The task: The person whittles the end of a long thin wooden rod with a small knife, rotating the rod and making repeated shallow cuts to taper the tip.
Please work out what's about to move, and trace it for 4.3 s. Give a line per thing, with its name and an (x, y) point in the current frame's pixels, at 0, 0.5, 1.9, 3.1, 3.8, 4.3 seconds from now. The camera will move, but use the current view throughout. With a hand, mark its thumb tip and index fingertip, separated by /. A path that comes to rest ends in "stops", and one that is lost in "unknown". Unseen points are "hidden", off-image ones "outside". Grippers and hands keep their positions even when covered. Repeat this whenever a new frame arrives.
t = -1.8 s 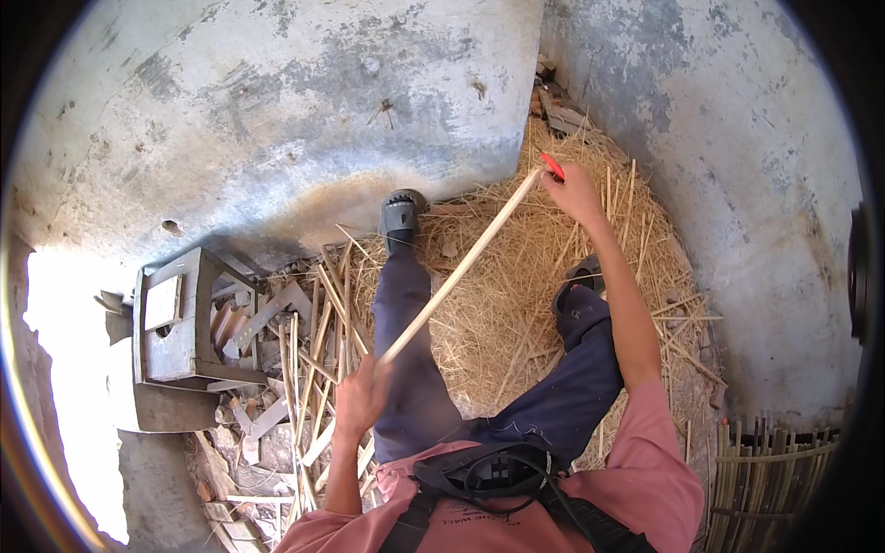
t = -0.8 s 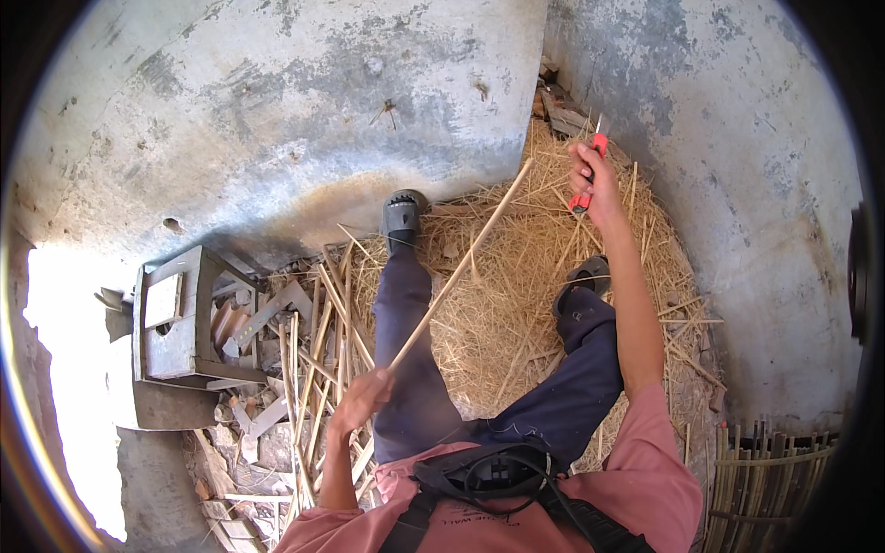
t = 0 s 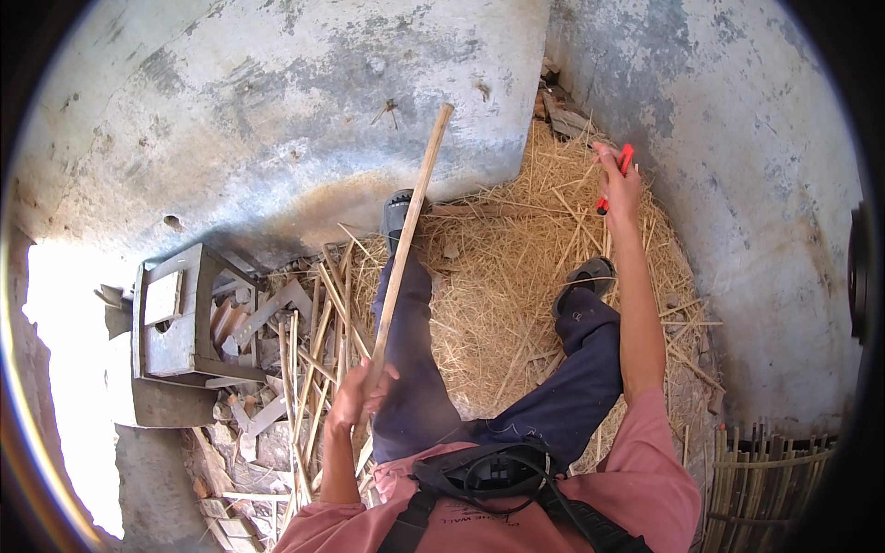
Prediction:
long thin wooden rod: (401, 259) (421, 245) (417, 227) (403, 227) (401, 230) (408, 226)
red utility knife: (619, 170) (551, 186) (438, 318) (431, 321) (431, 322) (432, 313)
left hand: (361, 355)/(393, 378) (383, 347)/(418, 369) (440, 339)/(437, 335) (438, 326)/(426, 325) (444, 326)/(420, 322) (439, 319)/(431, 317)
right hand: (603, 150)/(596, 144) (523, 180)/(517, 159) (435, 328)/(433, 311) (436, 331)/(430, 308) (436, 330)/(432, 310) (433, 325)/(432, 301)

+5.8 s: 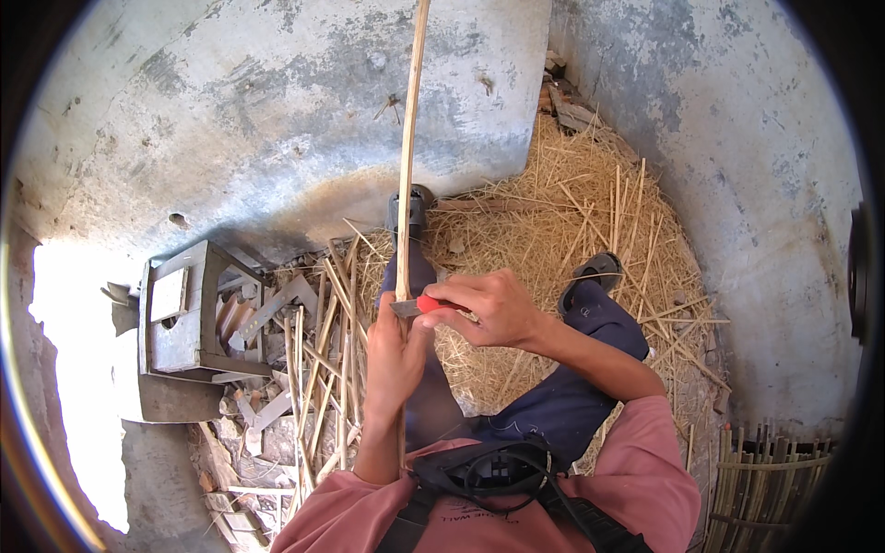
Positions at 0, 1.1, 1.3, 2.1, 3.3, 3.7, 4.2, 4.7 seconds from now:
long thin wooden rod: (404, 221) (412, 214) (413, 214) (417, 213) (400, 213) (408, 210) (416, 208) (452, 234)
red utility knife: (431, 306) (436, 301) (434, 300) (438, 284) (430, 283) (432, 284) (432, 284) (482, 207)
left hand: (432, 308)/(416, 302) (442, 311)/(423, 299) (441, 310)/(423, 302) (427, 307)/(426, 298) (436, 306)/(419, 311) (433, 314)/(414, 322) (438, 315)/(420, 313) (458, 348)/(428, 361)
right hand: (430, 318)/(430, 295) (435, 312)/(432, 292) (438, 314)/(434, 291) (436, 297)/(435, 276) (430, 294)/(429, 275) (434, 298)/(434, 277) (433, 295)/(433, 278) (477, 214)/(480, 202)

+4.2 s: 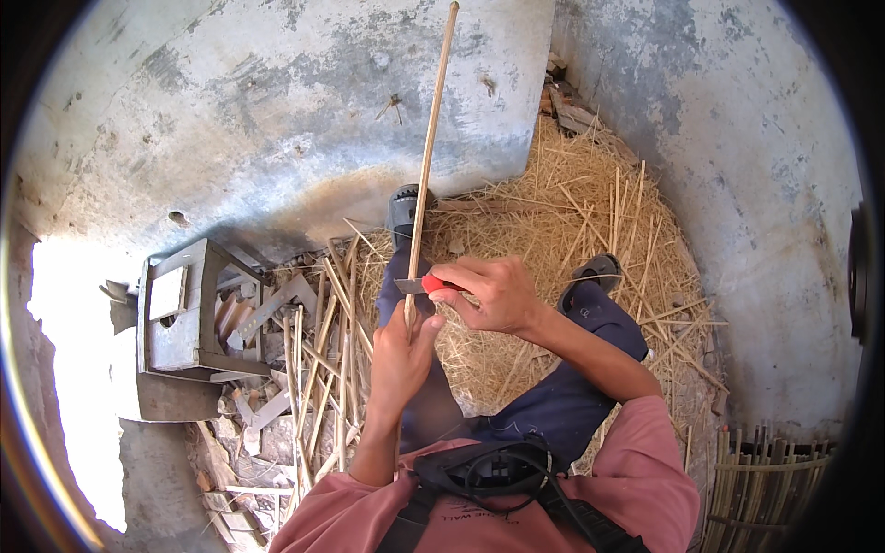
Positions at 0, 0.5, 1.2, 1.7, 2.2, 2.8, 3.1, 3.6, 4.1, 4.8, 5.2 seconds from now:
long thin wooden rod: (420, 207) (456, 234) (476, 272) (476, 267) (484, 259) (440, 208) (432, 206) (427, 202) (422, 203) stops
red utility knife: (436, 283) (486, 208) (547, 146) (560, 164) (569, 147) (443, 309) (440, 316) (488, 257) (441, 317) stops
left hand: (441, 315)/(423, 313) (460, 348)/(430, 361) (450, 397)/(427, 397) (431, 383)/(415, 389) (431, 374)/(414, 382) (453, 337)/(415, 331) (454, 329)/(421, 320) (441, 320)/(418, 319) (454, 329)/(421, 314) (447, 325)/(420, 319) (441, 320)/(422, 315)
right hand: (437, 295)/(437, 277) (481, 215)/(484, 203) (541, 146)/(541, 143) (560, 143)/(540, 154) (564, 146)/(554, 152) (443, 321)/(445, 303) (438, 332)/(441, 306) (495, 232)/(472, 258) (441, 329)/(438, 309) stops

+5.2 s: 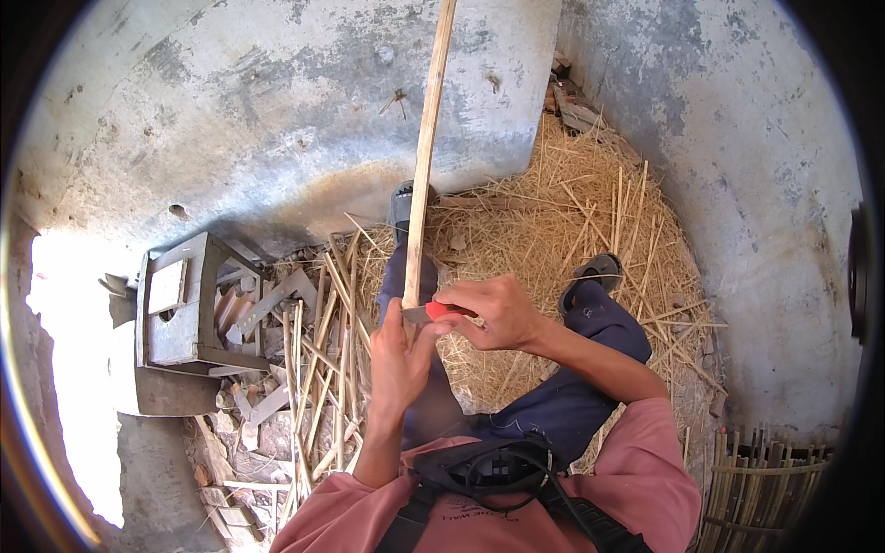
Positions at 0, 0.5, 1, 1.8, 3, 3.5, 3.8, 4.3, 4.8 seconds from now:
long thin wooden rod: (419, 198) (421, 197) (429, 197) (429, 193) (437, 191) (444, 192) (443, 193) (454, 198) (465, 201)
red utility knife: (440, 311) (439, 308) (444, 301) (442, 293) (450, 269) (452, 261) (450, 257) (549, 173) (473, 266)
left hand: (443, 318)/(423, 312) (440, 315)/(418, 306) (453, 308)/(429, 309) (444, 302)/(426, 308) (435, 303)/(419, 313) (437, 306)/(424, 311) (436, 305)/(422, 315) (439, 328)/(426, 338) (451, 309)/(442, 309)
right hand: (438, 325)/(438, 302) (438, 317)/(438, 297) (443, 311)/(441, 293) (443, 305)/(443, 288) (450, 278)/(454, 259) (452, 275)/(457, 255) (453, 264)/(458, 246) (544, 174)/(541, 179) (465, 280)/(472, 261)

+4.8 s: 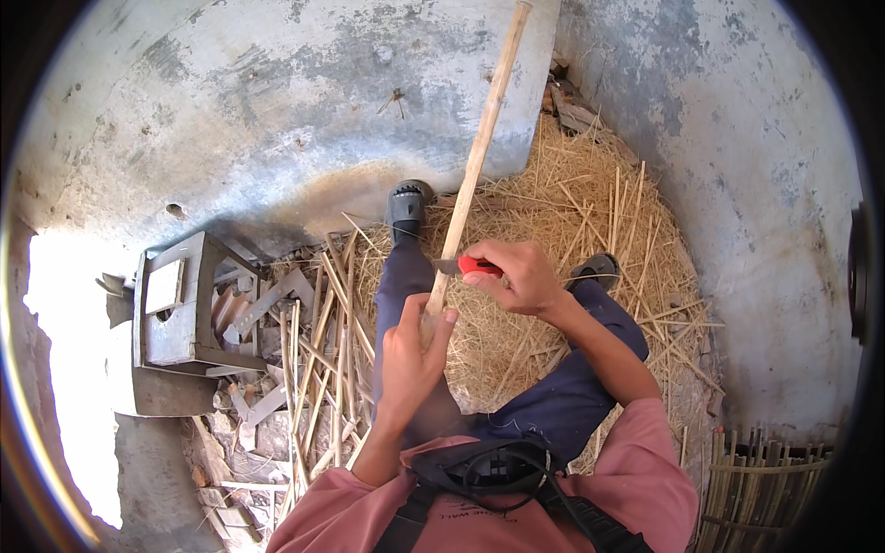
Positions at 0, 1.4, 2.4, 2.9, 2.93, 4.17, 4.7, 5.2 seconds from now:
long thin wooden rod: (463, 200) (442, 202) (473, 221) (481, 224) (478, 224) (462, 214) (445, 217) (444, 231)
red utility knife: (472, 265) (453, 262) (507, 209) (527, 194) (518, 205) (460, 281) (447, 286) (451, 278)
left hand: (449, 308)/(440, 308) (448, 292)/(424, 314) (440, 324)/(429, 342) (441, 336)/(435, 344) (443, 335)/(437, 340) (455, 308)/(436, 301) (445, 298)/(432, 297) (449, 290)/(430, 293)
right hand: (464, 279)/(470, 260) (449, 275)/(454, 259) (498, 214)/(504, 201) (515, 201)/(519, 191) (508, 211)/(513, 200) (455, 293)/(459, 277) (446, 298)/(450, 283) (453, 287)/(454, 272)

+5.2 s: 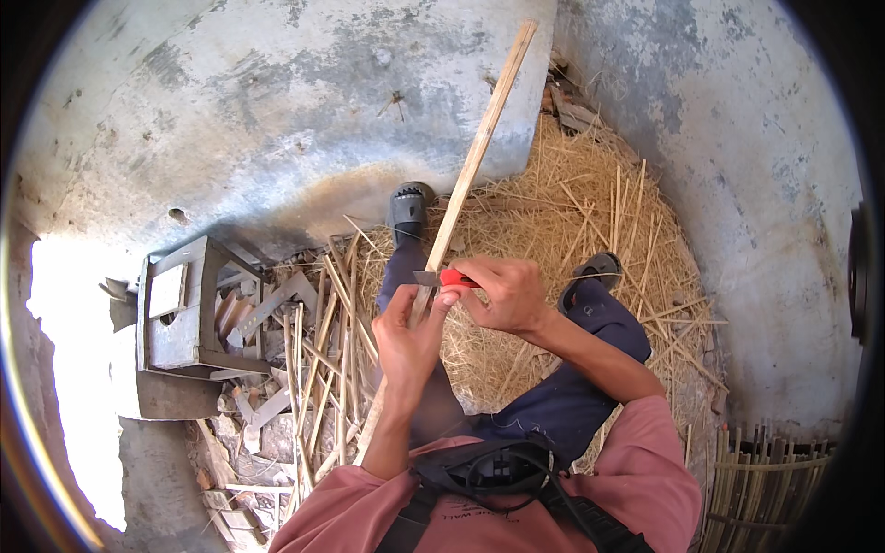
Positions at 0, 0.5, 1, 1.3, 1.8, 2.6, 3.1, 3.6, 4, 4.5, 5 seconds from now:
long thin wooden rod: (445, 232) (458, 250) (470, 240) (467, 237) (442, 232) (444, 234) (445, 239) (455, 261) (453, 244) (445, 234) (445, 239)
red utility knife: (452, 279) (511, 189) (501, 232) (498, 241) (452, 289) (451, 289) (451, 286) (504, 212) (473, 258) (453, 285) (454, 280)
left hand: (451, 291)/(432, 294) (445, 323)/(431, 334) (449, 318)/(435, 321) (451, 306)/(438, 304) (450, 302)/(433, 293) (446, 297)/(435, 296) (447, 295)/(429, 304) (444, 314)/(431, 329) (447, 303)/(432, 307) (446, 301)/(427, 291) (444, 298)/(432, 298)
right hand: (455, 288)/(455, 273) (505, 190)/(512, 188) (469, 241)/(459, 239) (469, 248)/(462, 237) (450, 300)/(451, 284) (446, 300)/(453, 287) (445, 299)/(454, 284) (496, 216)/(503, 214) (466, 269)/(470, 255) (448, 296)/(451, 280) (449, 292)/(455, 276)

